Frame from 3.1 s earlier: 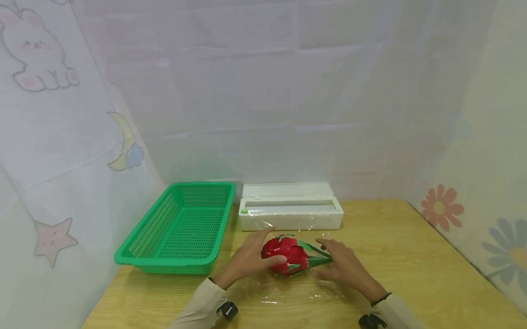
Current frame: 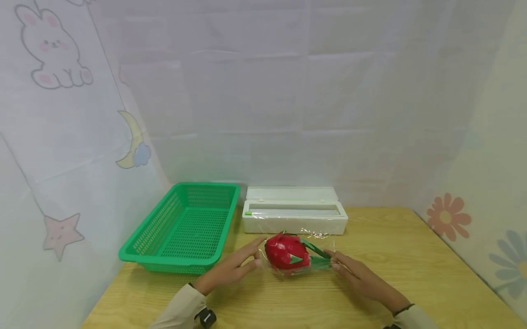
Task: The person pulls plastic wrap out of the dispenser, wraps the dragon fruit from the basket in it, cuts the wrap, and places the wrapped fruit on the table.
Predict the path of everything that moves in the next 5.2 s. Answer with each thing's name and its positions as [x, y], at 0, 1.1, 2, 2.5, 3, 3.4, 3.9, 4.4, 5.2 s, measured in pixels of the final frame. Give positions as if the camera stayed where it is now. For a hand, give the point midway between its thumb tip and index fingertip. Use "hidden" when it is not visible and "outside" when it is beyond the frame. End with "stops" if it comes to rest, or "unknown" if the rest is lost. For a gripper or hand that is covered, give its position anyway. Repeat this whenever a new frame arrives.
red dragon fruit with green tips: [291, 253] [291, 259] [292, 254] [291, 265] [292, 263] [291, 263] [291, 254] [291, 252] [292, 248]
left hand: [269, 251] [268, 251] [273, 238] [279, 244] [269, 255] [269, 283] [273, 250] [273, 240] [276, 234]
right hand: [341, 269] [343, 262] [325, 248] [324, 256] [327, 258] [327, 267] [324, 267] [322, 264] [323, 260]

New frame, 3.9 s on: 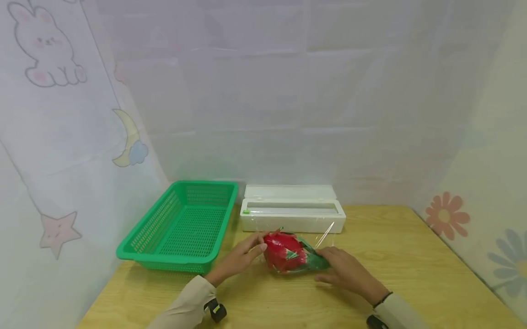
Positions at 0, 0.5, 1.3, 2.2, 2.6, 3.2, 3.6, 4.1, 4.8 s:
red dragon fruit with green tips: [289, 252] [289, 250] [290, 246] [290, 241] [287, 240] [291, 238] [291, 237] [292, 236] [292, 224]
clear plastic wrap sheet: [294, 249] [294, 247] [293, 243] [293, 239] [291, 238] [292, 237] [293, 235] [294, 234] [294, 223]
left hand: [270, 248] [271, 238] [274, 232] [275, 225] [276, 223] [284, 245] [283, 240] [283, 234] [289, 225]
right hand: [321, 265] [320, 262] [320, 259] [312, 250] [304, 251] [305, 249] [305, 247] [307, 245] [308, 226]

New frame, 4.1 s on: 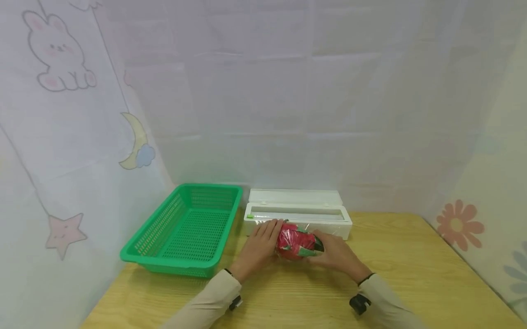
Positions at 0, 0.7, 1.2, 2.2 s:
red dragon fruit with green tips: [296, 242] [296, 229] [293, 209] [295, 187]
clear plastic wrap sheet: [298, 240] [299, 228] [296, 209] [299, 190]
left hand: [287, 240] [293, 231] [292, 209] [294, 182]
right hand: [311, 251] [312, 232] [312, 208] [318, 188]

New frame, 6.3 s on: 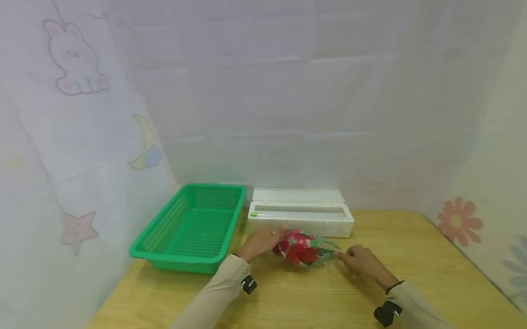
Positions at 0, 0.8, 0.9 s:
left hand: [286, 237] [275, 247] unknown

